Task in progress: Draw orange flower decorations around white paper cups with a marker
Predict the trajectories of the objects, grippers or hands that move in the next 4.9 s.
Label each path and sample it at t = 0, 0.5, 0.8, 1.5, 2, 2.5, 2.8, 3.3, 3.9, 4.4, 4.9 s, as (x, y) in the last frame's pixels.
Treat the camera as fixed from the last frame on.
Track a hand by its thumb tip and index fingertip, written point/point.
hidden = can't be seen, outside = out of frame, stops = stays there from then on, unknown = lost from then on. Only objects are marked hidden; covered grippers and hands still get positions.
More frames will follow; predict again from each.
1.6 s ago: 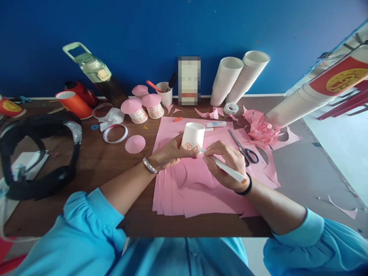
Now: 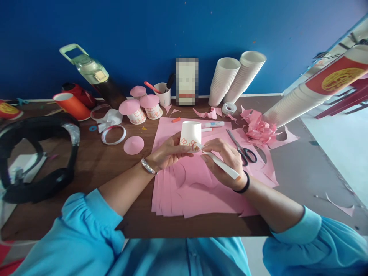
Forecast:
left hand: (193, 148)/(194, 138) (193, 148)/(195, 136) (192, 148)/(195, 135) (186, 144)/(193, 132) (193, 147)/(192, 142) (195, 153)/(195, 146) (197, 154)/(196, 147) (199, 155)/(196, 148) (198, 156)/(196, 148) (196, 155)/(196, 146) (193, 152)/(194, 142)
right hand: (204, 154)/(201, 152) (204, 153)/(202, 151) (205, 151)/(203, 151) (206, 151)/(206, 145) (202, 156)/(200, 149) (203, 157)/(203, 152) (204, 154)/(203, 154) (203, 156)/(201, 155) (202, 156)/(200, 155) (203, 154)/(202, 155) (205, 154)/(203, 154)

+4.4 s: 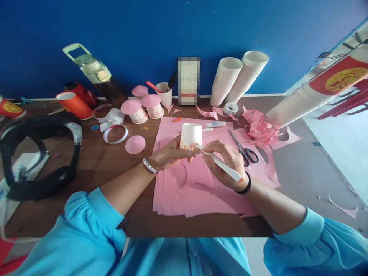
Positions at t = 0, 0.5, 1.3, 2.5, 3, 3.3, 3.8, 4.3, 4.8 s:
left hand: (198, 154)/(198, 145) (194, 152)/(195, 142) (197, 151)/(196, 141) (194, 149)/(196, 141) (194, 149)/(196, 142) (192, 148)/(196, 137) (188, 144)/(195, 134) (195, 147)/(196, 136) (195, 149)/(197, 141)

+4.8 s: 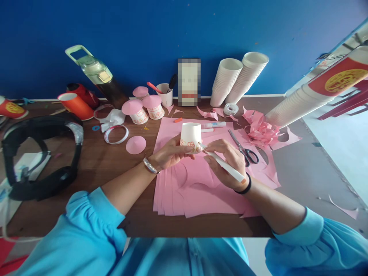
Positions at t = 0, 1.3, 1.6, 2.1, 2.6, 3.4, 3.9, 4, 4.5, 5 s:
left hand: (196, 149)/(197, 142) (196, 150)/(198, 144) (196, 151)/(199, 145) (196, 151)/(198, 145) (190, 145)/(195, 138) (192, 147)/(196, 139) (197, 152)/(198, 143) stops

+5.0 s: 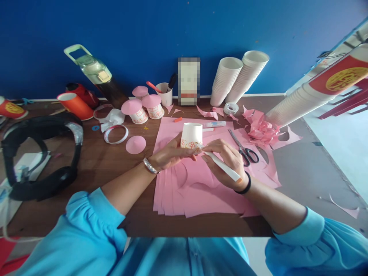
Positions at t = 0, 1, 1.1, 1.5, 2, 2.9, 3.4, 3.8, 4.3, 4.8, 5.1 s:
white marker with orange label: (221, 165) (222, 166) (222, 166) (222, 165) (224, 165) (225, 167) (224, 164) (222, 164) (225, 158) (221, 163) (222, 163)
left hand: (197, 152)/(197, 142) (197, 152)/(198, 142) (197, 153)/(198, 142) (196, 152)/(198, 142) (196, 151)/(197, 141) (196, 152)/(197, 142) (199, 152)/(199, 141) (200, 153)/(196, 136) (191, 142)/(193, 134) (193, 145)/(194, 135) (195, 146)/(195, 138)
right hand: (205, 154)/(202, 153) (205, 155)/(201, 154) (204, 155)/(202, 154) (204, 154)/(201, 154) (206, 155)/(203, 152) (206, 155)/(203, 154) (206, 153)/(204, 151) (205, 154)/(203, 152) (209, 150)/(208, 143) (204, 156)/(201, 148) (205, 154)/(202, 149)

